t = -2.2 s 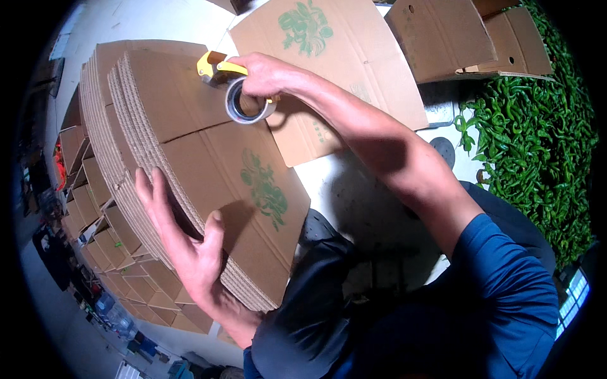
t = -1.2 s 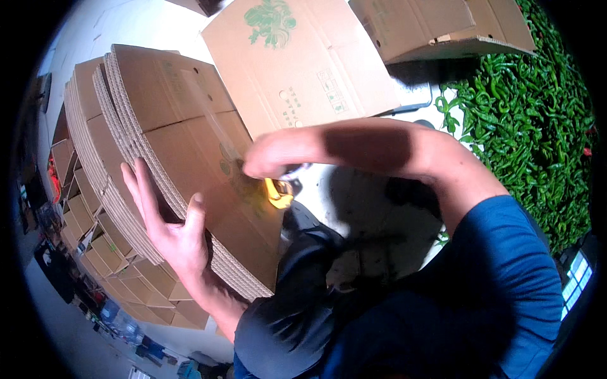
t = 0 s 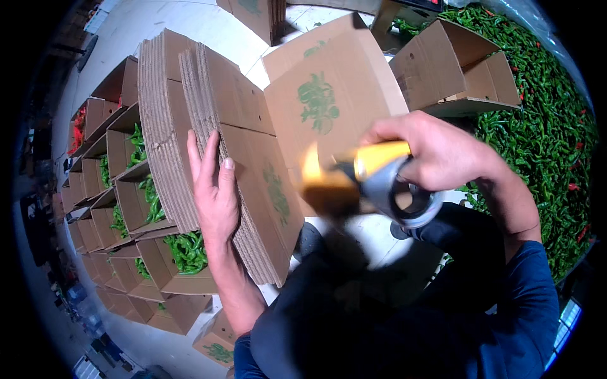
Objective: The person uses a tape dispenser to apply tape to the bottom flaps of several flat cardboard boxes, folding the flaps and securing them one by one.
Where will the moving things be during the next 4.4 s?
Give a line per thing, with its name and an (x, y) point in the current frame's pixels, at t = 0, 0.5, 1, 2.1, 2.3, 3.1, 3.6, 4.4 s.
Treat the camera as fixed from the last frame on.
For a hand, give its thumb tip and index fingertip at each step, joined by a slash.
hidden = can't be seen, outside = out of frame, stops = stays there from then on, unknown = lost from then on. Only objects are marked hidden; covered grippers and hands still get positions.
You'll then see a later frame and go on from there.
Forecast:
yellow tape dispenser with tape roll: (370, 185) (280, 118) (264, 113) (307, 205) (342, 205) (333, 154) (279, 101) (293, 179)
left hand: (231, 157)/(219, 129) (223, 166)/(208, 139) (222, 166)/(207, 139) (222, 161)/(209, 136) (226, 155)/(212, 132) (225, 156)/(210, 132) (231, 167)/(196, 132) (227, 164)/(190, 132)
right hand: (392, 170)/(370, 152) (283, 128)/(284, 124) (279, 119)/(267, 109) (308, 194)/(303, 199) (349, 196)/(329, 200) (359, 168)/(341, 157) (278, 114)/(276, 109) (313, 178)/(280, 167)

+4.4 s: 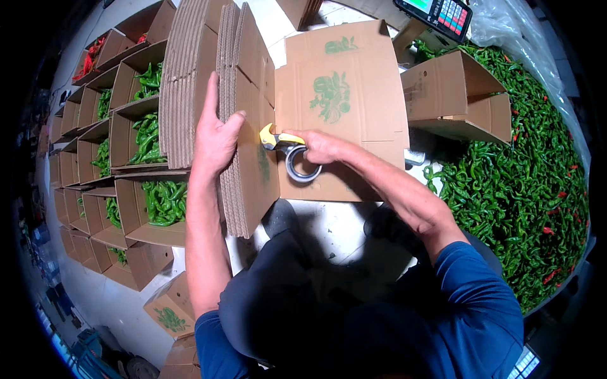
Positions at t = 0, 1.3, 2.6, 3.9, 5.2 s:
yellow tape dispenser with tape roll: (289, 152) (295, 187) (290, 80) (286, 136) outside
left hand: (241, 112)/(215, 75) (244, 98)/(237, 76) (238, 114)/(212, 78) (241, 110)/(217, 85) (239, 100)/(222, 83)
right hand: (308, 156)/(280, 138) (323, 161)/(255, 144) (287, 90)/(288, 86) (290, 132)/(279, 133) outside

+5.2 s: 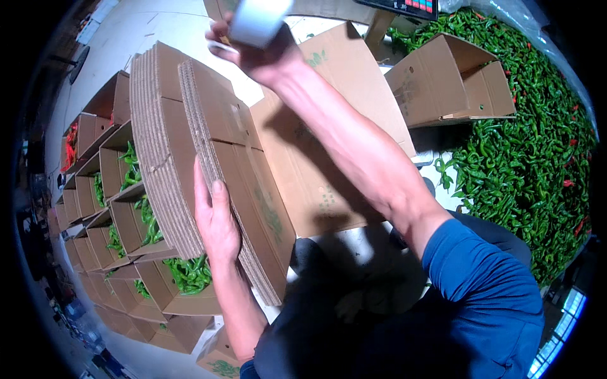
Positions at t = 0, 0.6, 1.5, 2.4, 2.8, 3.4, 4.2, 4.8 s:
yellow tape dispenser with tape roll: (256, 21) (286, 137) (250, 129) (277, 179) (320, 215) (270, 162) (323, 120) (247, 116)
flat cardboard box with green print: (242, 171) (297, 191) (336, 151) (336, 151) (336, 151) (336, 151) hidden hidden
flat cardboard box with green print: hidden (240, 179) (240, 179) (240, 179) (240, 179) (245, 188) (328, 154) (328, 154)
left hand: (222, 178)/(199, 158) (230, 183)/(198, 157) (226, 190)/(194, 162) (219, 176)/(189, 156) (199, 180)/(191, 162) (212, 173)/(204, 154) (219, 181)/(197, 160) (217, 187)/(193, 167)
right hand: (252, 15)/(227, 24) (312, 144)/(284, 121) (261, 135)/(248, 119) (283, 169)/(274, 172) (327, 211)/(302, 212) (291, 177)/(289, 173) (323, 147)/(319, 142) (258, 129)/(251, 112)

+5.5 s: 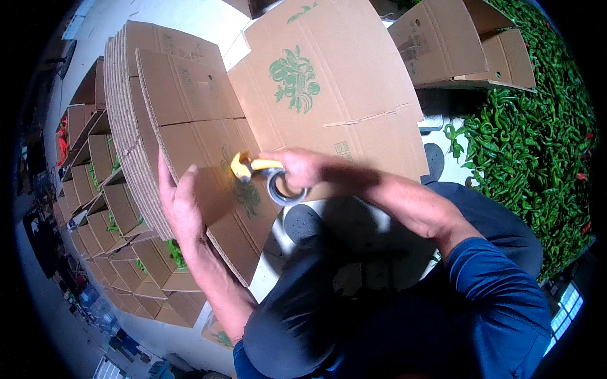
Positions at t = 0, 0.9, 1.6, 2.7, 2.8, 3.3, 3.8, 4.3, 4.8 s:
yellow tape dispenser with tape roll: (267, 175) (254, 166) (240, 48) (413, 127) (372, 154) (321, 138) (356, 153) (366, 159) (338, 169)
flat cardboard box with green print: (322, 114) (322, 114) (322, 114) (305, 110) (285, 115) (240, 94) (244, 105) (286, 135) (286, 135)
flat cardboard box with green print: (209, 152) (209, 152) (205, 147) (219, 159) (226, 156) hidden hidden hidden hidden
stack of flat cardboard boxes: (302, 13) (302, 13) (302, 13) (327, 104) (292, 115) (186, 95) (180, 110) (194, 119) (196, 112)
left hand: (193, 166)/(167, 142) (191, 168)/(169, 145) (205, 171)/(184, 140) (205, 139)/(176, 130) (222, 131)/(180, 124) (250, 165)/(196, 135) (254, 180)/(212, 157) (272, 211)/(239, 194) (244, 192)/(183, 175)
right hand: (284, 171)/(257, 156) (256, 147)/(254, 146) (227, 48)/(223, 48) (396, 137)/(385, 131) (361, 169)/(342, 141) (305, 148)/(289, 143) (346, 162)/(327, 158) (358, 167)/(346, 169) (334, 183)/(322, 181)

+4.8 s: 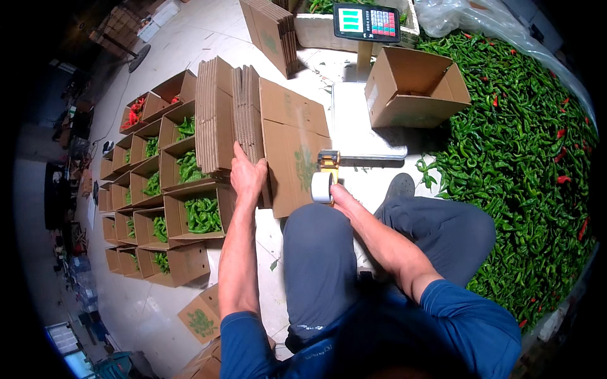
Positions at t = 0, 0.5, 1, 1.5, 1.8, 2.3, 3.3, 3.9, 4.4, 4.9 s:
yellow tape dispenser with tape roll: (325, 176) (268, 129) (280, 123) (364, 147) (371, 173) (374, 160) (373, 177) (378, 168) (373, 175) (376, 175)
flat cardboard box with green print: (294, 142) (250, 110) (259, 119) (263, 115) (263, 115) (263, 115) (263, 115) (263, 115) (263, 115) hidden
stack of flat cardboard boxes: (247, 118) (227, 104) (227, 102) (222, 102) (222, 102) hidden hidden hidden hidden hidden
bundle of flat cardboard boxes: (269, 34) (269, 34) (269, 34) (269, 22) (273, 19) (269, 37) (282, 97) (253, 27) (279, 17) (301, 90)
left hand: (261, 161)/(232, 141) (228, 122)/(204, 108) (243, 128)/(223, 113) (299, 51)/(272, 48) (300, 24)/(266, 28) (265, 21)/(261, 26) (275, 66)/(251, 60) outside outside (272, 66)/(286, 61)
right hand: (321, 185)/(314, 184) (259, 135)/(250, 135) (271, 129)/(266, 128) (370, 160)/(364, 156) (377, 183)/(369, 179) (394, 171)/(386, 174) (381, 184)/(378, 182) (382, 178)/(376, 175) (377, 186)/(370, 183) (383, 186)/(377, 181)

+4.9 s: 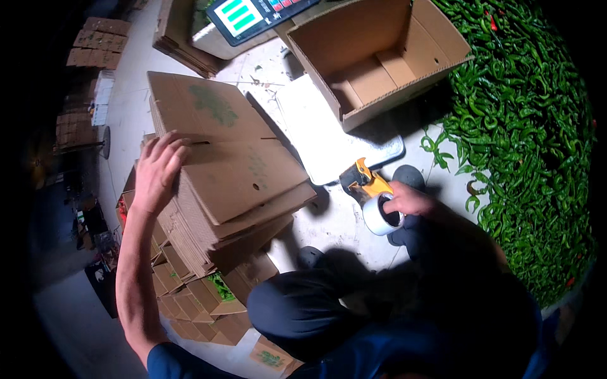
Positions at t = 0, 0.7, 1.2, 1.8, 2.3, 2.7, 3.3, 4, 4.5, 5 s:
yellow tape dispenser with tape roll: (372, 195) (318, 164) (310, 147) (273, 111) (258, 112) (258, 112) (320, 182) (335, 204) (286, 225) (311, 278)
bundle of flat cardboard boxes: (228, 156) (234, 169) (234, 171) (233, 156) stops
flat cardboard box with green print: hidden (246, 161) (245, 150) (245, 152) (245, 152) (245, 152) (245, 152) (245, 152) (252, 139) (272, 126)
left hand: (175, 163)/(182, 148) (202, 195)/(214, 173) (202, 182)/(196, 158) (219, 169)/(205, 148) (219, 173)/(207, 149) (220, 169)/(208, 146) (223, 158)/(210, 137) (228, 161)/(207, 143) (239, 154)/(215, 135) (225, 162)/(209, 140)
right hand: (383, 209)/(376, 201) (327, 179)/(321, 173) (314, 158)/(313, 156) (278, 118)/(274, 108) (268, 111)/(256, 101) (269, 111)/(254, 106) (335, 180)/(312, 173) (336, 189)/(331, 190) (305, 216)/(258, 188) (336, 262)/(294, 243)

